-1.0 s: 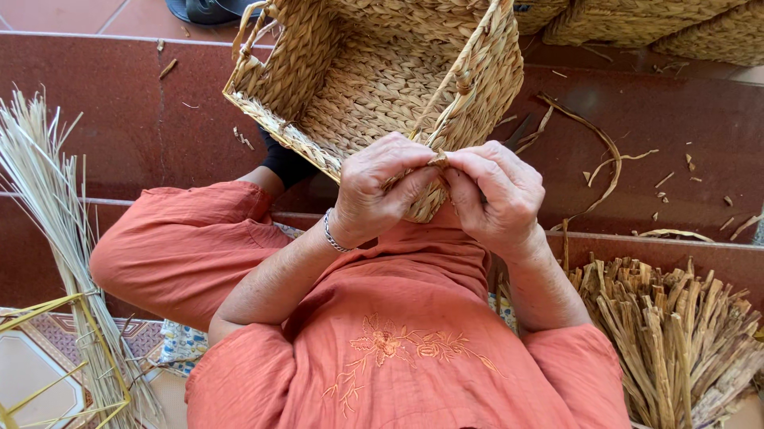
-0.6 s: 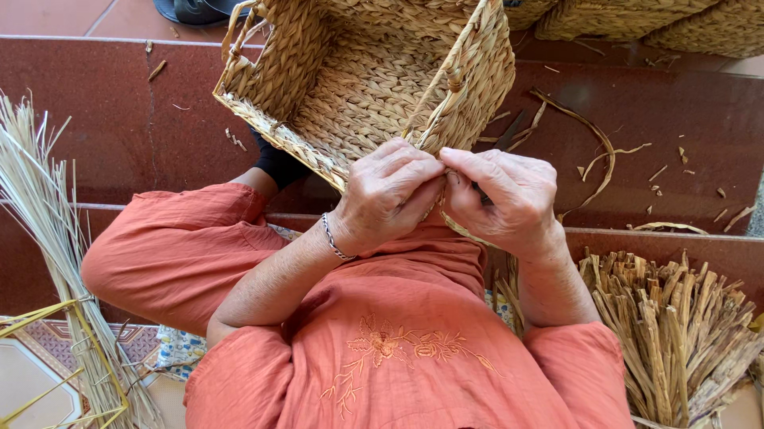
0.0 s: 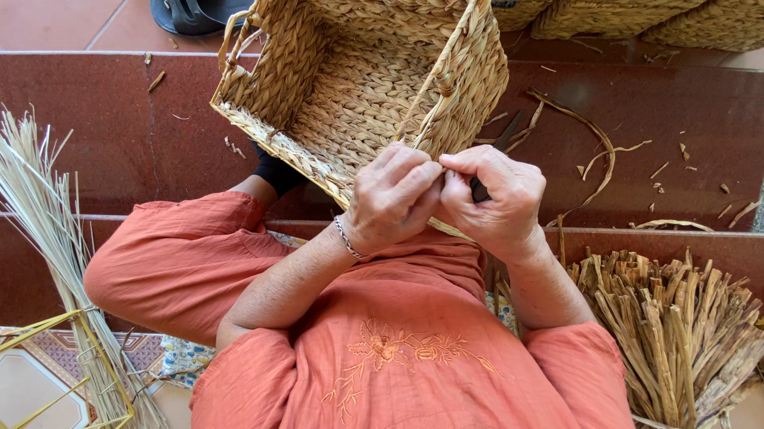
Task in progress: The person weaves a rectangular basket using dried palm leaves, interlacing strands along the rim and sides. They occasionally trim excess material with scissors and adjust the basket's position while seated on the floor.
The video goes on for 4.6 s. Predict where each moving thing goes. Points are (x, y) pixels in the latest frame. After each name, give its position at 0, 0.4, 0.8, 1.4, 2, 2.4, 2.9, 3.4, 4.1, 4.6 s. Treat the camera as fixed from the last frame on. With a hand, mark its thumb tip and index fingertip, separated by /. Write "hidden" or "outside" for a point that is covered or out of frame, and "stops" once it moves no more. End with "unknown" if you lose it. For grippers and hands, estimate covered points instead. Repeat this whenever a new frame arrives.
long dried palm leaf strip: (444, 228) (424, 252) (456, 226) (437, 228) (450, 223) (447, 228) (443, 208) (433, 211) (429, 201) (306, 129)
split-off piece of dried palm leaf: hidden hidden hidden hidden hidden hidden hidden hidden (499, 168) (598, 161)
left hand: (435, 176)/(439, 166) (421, 156)/(421, 152) (429, 172)/(433, 149) (435, 177)/(434, 166) (423, 161)/(427, 152) (426, 163)/(425, 155) (428, 167)/(424, 161) (428, 164)/(430, 157) (404, 155)/(406, 153) (150, 118)/(154, 108)
right hand: (457, 164)/(451, 157) (443, 157)/(440, 146) (454, 152)/(449, 146) (466, 136)/(467, 131) (440, 157)/(443, 146) (442, 163)/(441, 156) (448, 158)/(446, 154) (445, 161)/(442, 155) (500, 167)/(492, 167) (720, 185)/(715, 171)

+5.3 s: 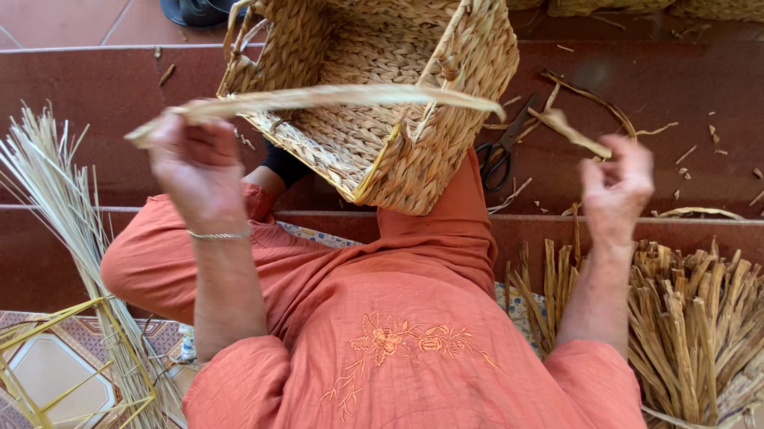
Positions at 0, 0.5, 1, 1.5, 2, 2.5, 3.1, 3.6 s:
long dried palm leaf strip: (322, 95) (454, 161) (536, 160) (653, 165) (576, 111) (566, 102) (562, 88) (551, 87)
split-off piece of dried palm leaf: (573, 133) (579, 140) (587, 148) (599, 161) stops
rectangular woven basket with handles: (372, 83) (372, 83) (372, 83) (372, 83) (372, 83) (386, 75) stops
left hand: (170, 119)/(175, 115) (333, 171)/(349, 168) (360, 248)/(363, 243) (406, 240)/(412, 230) (401, 109)/(400, 83) (408, 114)/(408, 115) (407, 124)/(409, 114) (411, 128)/(415, 121)
right hand: (596, 160)/(606, 139) (534, 144)/(510, 135) (628, 108)/(605, 104) outside (488, 128)/(483, 118) (472, 132)/(476, 129) (423, 132)/(436, 127) (436, 139)/(439, 137)

